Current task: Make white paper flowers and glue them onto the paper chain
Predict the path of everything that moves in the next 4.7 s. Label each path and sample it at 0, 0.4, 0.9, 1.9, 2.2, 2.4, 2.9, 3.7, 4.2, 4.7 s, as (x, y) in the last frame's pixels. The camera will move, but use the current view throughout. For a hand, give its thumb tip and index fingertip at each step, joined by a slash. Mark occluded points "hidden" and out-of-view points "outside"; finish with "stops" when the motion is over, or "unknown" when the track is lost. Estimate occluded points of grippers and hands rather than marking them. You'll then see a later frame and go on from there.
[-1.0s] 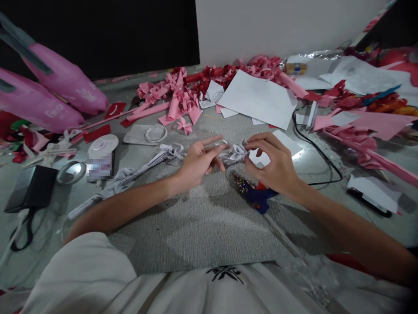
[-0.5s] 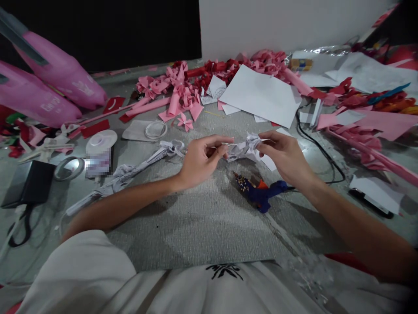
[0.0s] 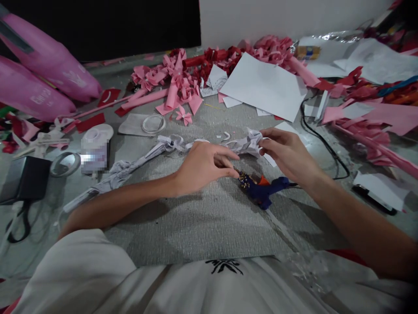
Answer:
white paper flower chain: (175, 143) (175, 143) (175, 143) (176, 143) (175, 143) (176, 142) (179, 142) (176, 143) (173, 144) (156, 114)
left hand: (242, 175)/(241, 162) (228, 173)/(247, 163) (242, 164)/(243, 146) (249, 159)/(244, 159) (249, 164)/(240, 162) (250, 163)/(242, 160) (249, 160)/(245, 157) (236, 138)/(231, 141) (168, 152)/(162, 144) (148, 131)/(143, 128)
right hand: (255, 142)/(255, 138) (254, 143)/(253, 141) (241, 158)/(242, 150) (244, 163)/(239, 155) (242, 164)/(237, 156) (242, 164)/(237, 157) (246, 164)/(245, 158) (254, 157)/(255, 145) (271, 136)/(263, 136) (272, 133)/(261, 133)

